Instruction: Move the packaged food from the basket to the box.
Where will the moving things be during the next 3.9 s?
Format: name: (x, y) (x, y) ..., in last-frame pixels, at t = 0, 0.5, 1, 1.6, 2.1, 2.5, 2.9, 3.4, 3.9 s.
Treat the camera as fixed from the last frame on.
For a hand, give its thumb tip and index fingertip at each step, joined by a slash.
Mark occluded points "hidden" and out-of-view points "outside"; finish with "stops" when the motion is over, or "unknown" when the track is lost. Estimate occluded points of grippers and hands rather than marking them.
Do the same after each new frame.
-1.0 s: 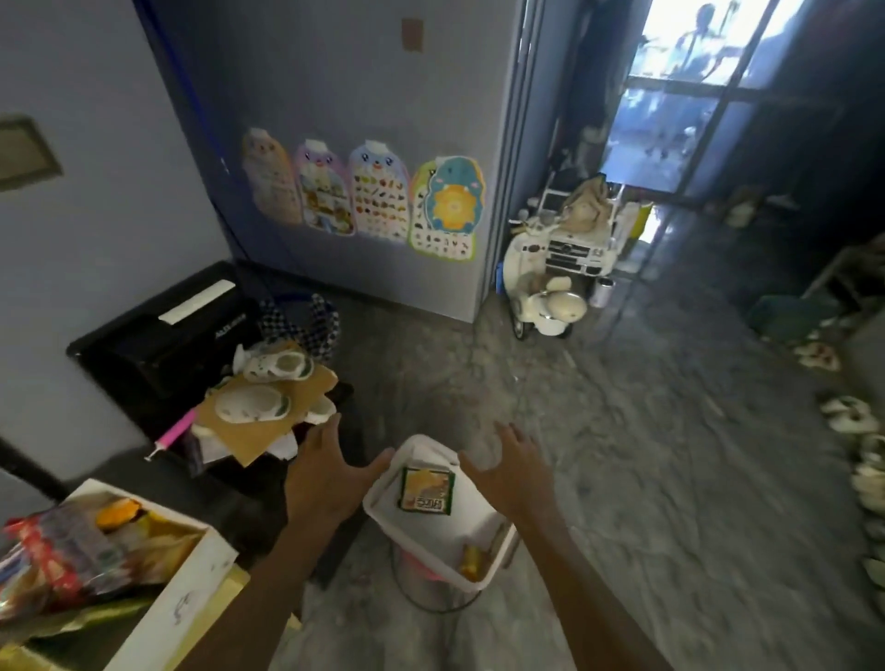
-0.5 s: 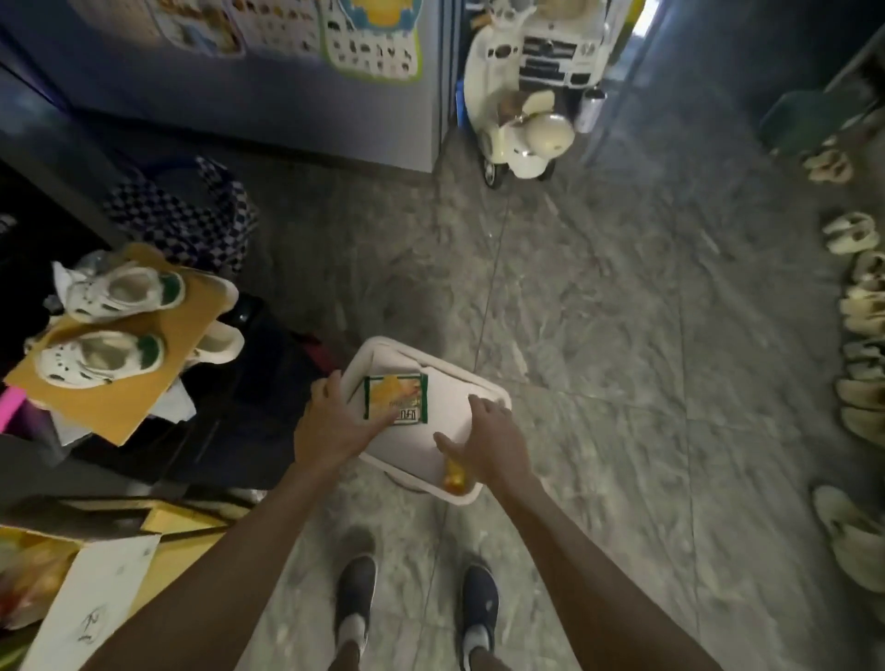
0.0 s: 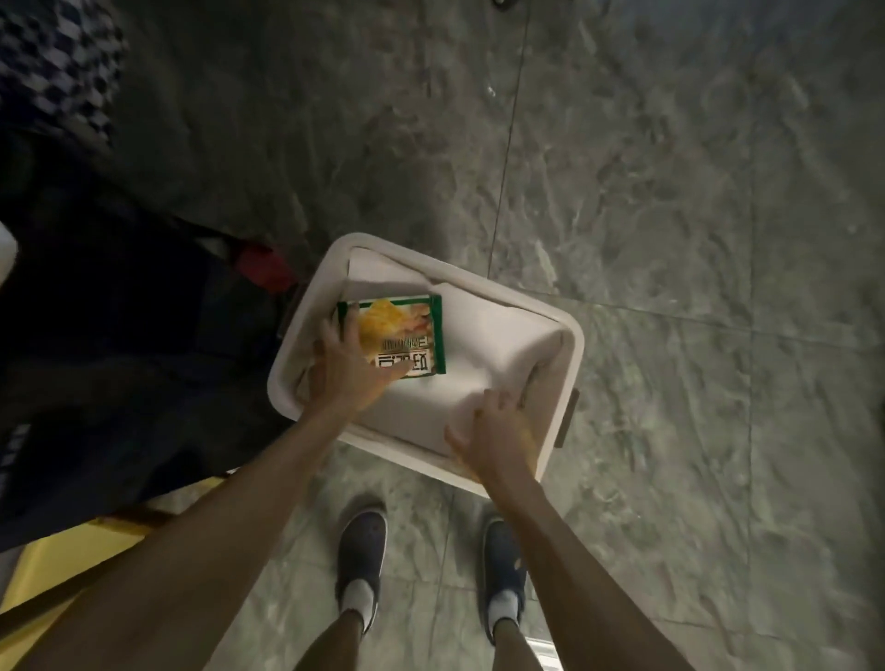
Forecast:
green cracker packet: (394, 336) (400, 341) (408, 333) hidden hidden hidden outside outside hidden
small orange snack pack: (496, 441) (484, 414) (554, 393) hidden hidden hidden outside outside hidden
left hand: (420, 363)/(355, 299) (407, 362)/(372, 304) (392, 353)/(358, 292) unknown
right hand: (448, 428)/(486, 403) (478, 436)/(486, 404) (533, 424)/(559, 367) unknown

